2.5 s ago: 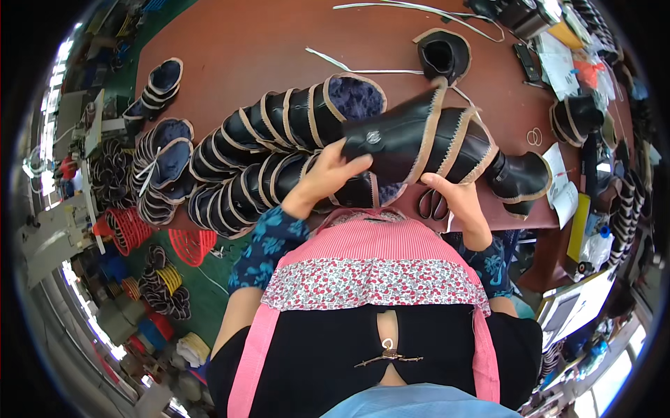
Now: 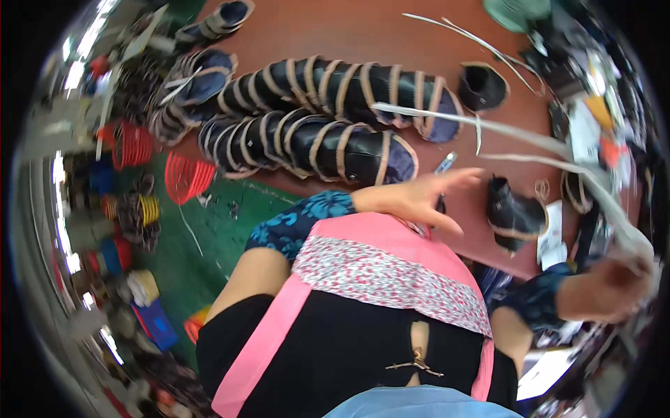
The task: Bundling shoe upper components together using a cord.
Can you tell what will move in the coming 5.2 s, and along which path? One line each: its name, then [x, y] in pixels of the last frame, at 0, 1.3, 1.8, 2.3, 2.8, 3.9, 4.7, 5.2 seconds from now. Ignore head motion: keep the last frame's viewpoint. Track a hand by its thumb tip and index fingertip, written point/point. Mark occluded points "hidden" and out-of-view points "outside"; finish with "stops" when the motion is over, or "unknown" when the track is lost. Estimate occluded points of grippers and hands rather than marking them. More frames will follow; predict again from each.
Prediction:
long white cord: [591, 183] [417, 176] [391, 169] [392, 196] [426, 221] [354, 183] [389, 201] [358, 197]
long row of nested black shoe uppers: [304, 144] [290, 134] [281, 136] [286, 136] [308, 134] [297, 138] [318, 145] [318, 145]
left hand: [454, 220]/[475, 170] [209, 124]/[207, 127] [219, 133]/[202, 118] [230, 132]/[244, 126] [268, 133]/[256, 124] [355, 141]/[330, 114] [266, 91]/[252, 84] [247, 85]/[265, 66]
right hand: [605, 220]/[601, 219] [513, 238]/[512, 228] [463, 208]/[463, 199] [461, 273]/[461, 268] [467, 365]/[459, 369] [419, 172]/[420, 170] [462, 174]/[467, 177] [435, 174]/[439, 177]

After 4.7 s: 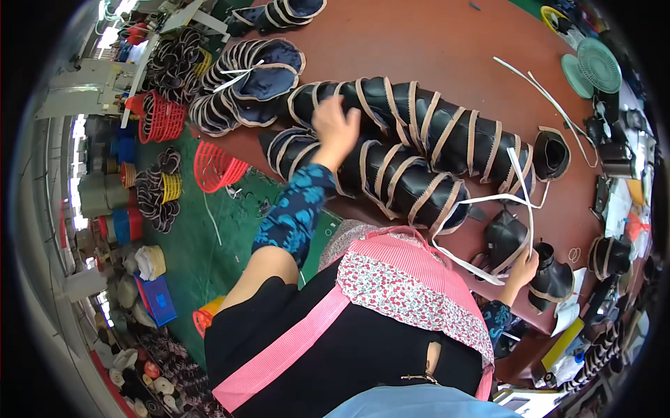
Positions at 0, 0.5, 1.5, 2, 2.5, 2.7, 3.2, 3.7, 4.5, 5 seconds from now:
long white cord: [461, 261] [450, 266] [431, 254] [434, 252] [456, 261] [464, 252] [477, 219] [513, 211] [504, 189] [477, 76]
long row of nested black shoe uppers: [403, 113] [403, 113] [417, 116] [414, 120] [410, 122] [396, 103] [410, 113] [418, 122] stops
short stack of black shoe uppers: [502, 157] [502, 157] [502, 157] [502, 157] [502, 157] [510, 165] [535, 151] [555, 170] [543, 154] [543, 154]
black shoe upper with tan trim: [551, 154] [551, 154] [551, 154] [551, 154] [551, 154] [551, 154] [551, 154] [551, 154] [525, 46] [467, 20]
left hand: [357, 114]/[339, 100] [326, 97]/[357, 81] [423, 102]/[397, 84] [419, 100]/[454, 96] [428, 111]/[456, 111] [480, 133]/[473, 105] [487, 147]/[494, 129] [576, 169]/[584, 168] [500, 78]/[499, 69] [449, 49]/[450, 42]
right hand: [529, 245]/[530, 246] [518, 253]/[518, 253] [477, 257]/[478, 255] [498, 270]/[487, 261] [530, 231]/[518, 224] [530, 188]/[529, 190] [537, 151]/[541, 153] [537, 256]/[526, 251] [559, 117]/[546, 105] [473, 32]/[473, 34]

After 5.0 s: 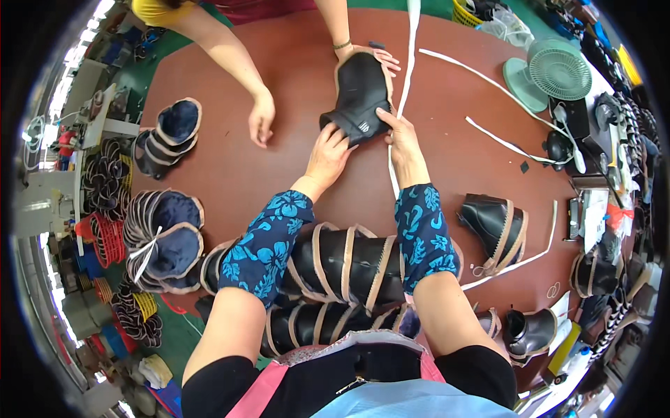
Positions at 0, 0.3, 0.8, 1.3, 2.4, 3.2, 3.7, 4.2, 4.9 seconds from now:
long white cord: [395, 178] [383, 173] [385, 182] [391, 111] [450, 335] [526, 321] [491, 396] [421, 354] [513, 281]
black shoe upper with tan trim: [360, 99] [349, 105] [341, 109] [357, 108] [421, 29] stops
black shoe upper with tan trim: [529, 332] [529, 332] [529, 332] [529, 332] [529, 332] [541, 318] [506, 259] [399, 215] [460, 185]
black shoe upper with tan trim: [521, 353] [521, 353] [521, 353] [521, 353] [521, 353] [542, 328] [536, 254] [497, 189] [419, 102]
left hand: [348, 150]/[347, 137] [355, 152]/[349, 133] [354, 157]/[349, 138] [363, 158]/[344, 135] [447, 259]/[448, 256] [493, 354]/[491, 350] [473, 368]/[487, 351] [346, 261]/[326, 217] [431, 287]/[440, 287]
right hand: [375, 111]/[375, 109] [367, 113]/[367, 111] [361, 121]/[367, 117] [380, 111]/[377, 113] [460, 365]/[454, 361] [548, 330]/[548, 324] [539, 270]/[532, 261] [450, 208]/[436, 201] [477, 193]/[457, 177]

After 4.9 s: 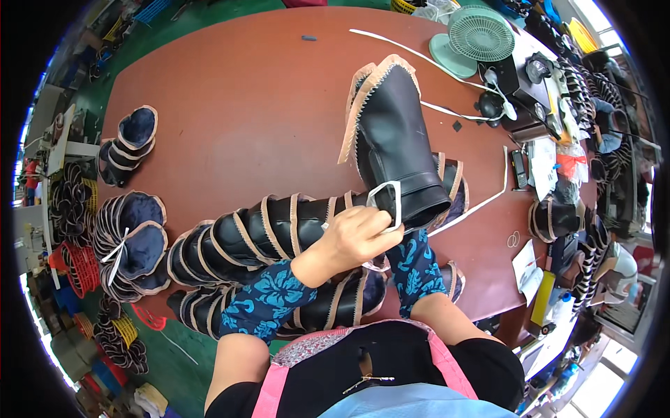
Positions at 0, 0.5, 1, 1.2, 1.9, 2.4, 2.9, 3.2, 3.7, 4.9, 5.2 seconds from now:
long white cord: [461, 217] [384, 262] [378, 259] [376, 248] [387, 255] [379, 251] [363, 257] [343, 252] [339, 255] [349, 261] [375, 261]
black shoe upper with tan trim: [396, 141] [378, 98] [333, 97] [318, 86] [311, 58] stops
black shoe upper with tan trim: [359, 82] [443, 121] [373, 114] [395, 89] [390, 110] [372, 98] [384, 108] [385, 102] [400, 99] [428, 86] [520, 131]
short stack of black shoe uppers: [553, 219] [553, 219] [553, 219] [553, 219] [553, 219] [553, 219] [553, 219] [547, 211] [535, 206] [518, 196] [517, 206]
left hand: [386, 234]/[393, 231] [347, 168]/[340, 165] [333, 146]/[332, 142] [313, 120]/[307, 116] [364, 115]/[361, 97] [350, 87]/[352, 86] [325, 72]/[324, 70] [312, 59]/[307, 63] [305, 55]/[297, 64] [317, 59]/[317, 63] [326, 121]/[326, 113]
right hand: [419, 153]/[399, 141] [448, 127]/[448, 120] [405, 85]/[402, 87] [434, 86]/[431, 83] [426, 99]/[410, 96] [383, 93]/[380, 86] [459, 160]/[468, 151] [563, 222]/[580, 224] [548, 227]/[565, 215] [532, 222]/[547, 208] [529, 230]/[544, 214]

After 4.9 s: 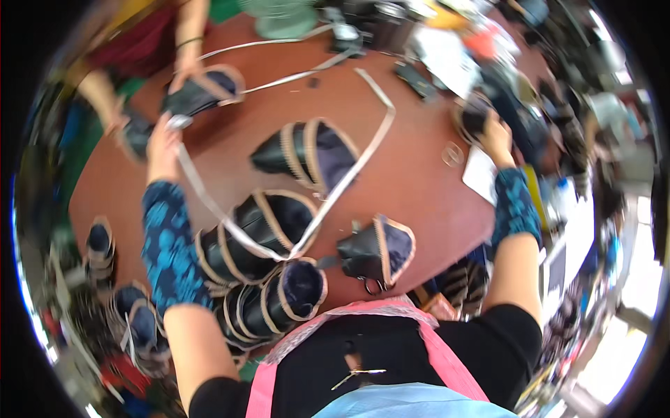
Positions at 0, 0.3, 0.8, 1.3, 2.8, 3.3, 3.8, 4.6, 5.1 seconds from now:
long white cord: [288, 257] [309, 240] [339, 244] [295, 267] [243, 191] [241, 193] [228, 201] [234, 187] [234, 187]
black shoe upper with tan trim: [204, 92] [247, 69] [247, 69] [247, 69] hidden hidden hidden hidden hidden
short stack of black shoe uppers: [473, 117] [480, 125] [489, 130] [470, 66] [242, 86] [236, 91] [249, 84] [234, 100] [161, 63]
left hand: [179, 108]/[181, 110] [193, 155]/[196, 146] [184, 229]/[181, 212] [172, 282]/[168, 268] [166, 222]/[166, 221] [166, 224]/[166, 222] [170, 225]/[167, 219] [162, 244]/[151, 234] [196, 354]/[184, 351]
right hand: [489, 137]/[499, 115] [490, 148]/[500, 123] [495, 141]/[507, 121] [505, 86]/[505, 64] [234, 72]/[236, 53] [234, 74]/[231, 54] [251, 59]/[248, 47] [235, 86]/[224, 68] [215, 262]/[205, 255]

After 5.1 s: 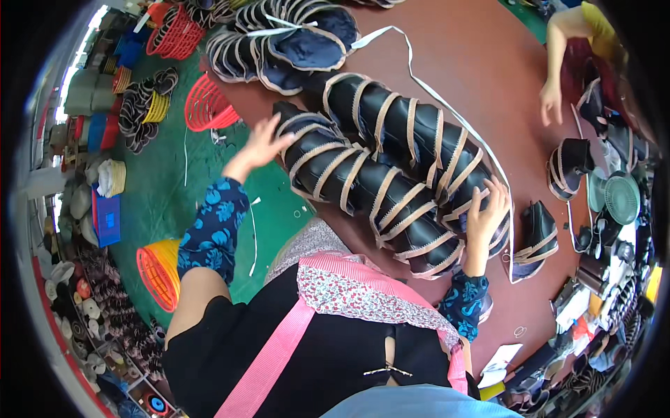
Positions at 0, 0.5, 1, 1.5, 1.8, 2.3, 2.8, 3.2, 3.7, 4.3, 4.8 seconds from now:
short stack of black shoe uppers: outside outside [361, 1] outside [357, 7] [366, 98] [355, 234] [380, 338] [422, 387] [438, 381] [427, 403]
black shoe upper with tan trim: outside outside outside outside outside outside [360, 57] [358, 264] [415, 364] [452, 358] [504, 341]
left hand: [295, 137]/[285, 115] outside outside outside outside outside [349, 2]/[359, 18] [418, 268]/[376, 256] [415, 394]/[423, 382] [460, 383]/[470, 375] [471, 349]/[477, 350]
right hand: [481, 189]/[489, 180] [405, 33]/[410, 35] outside outside [365, 7]/[376, 7] [367, 99]/[393, 90] [331, 269]/[368, 267] [359, 374]/[383, 365] [413, 417]/[426, 407] [431, 413]/[443, 403] outside

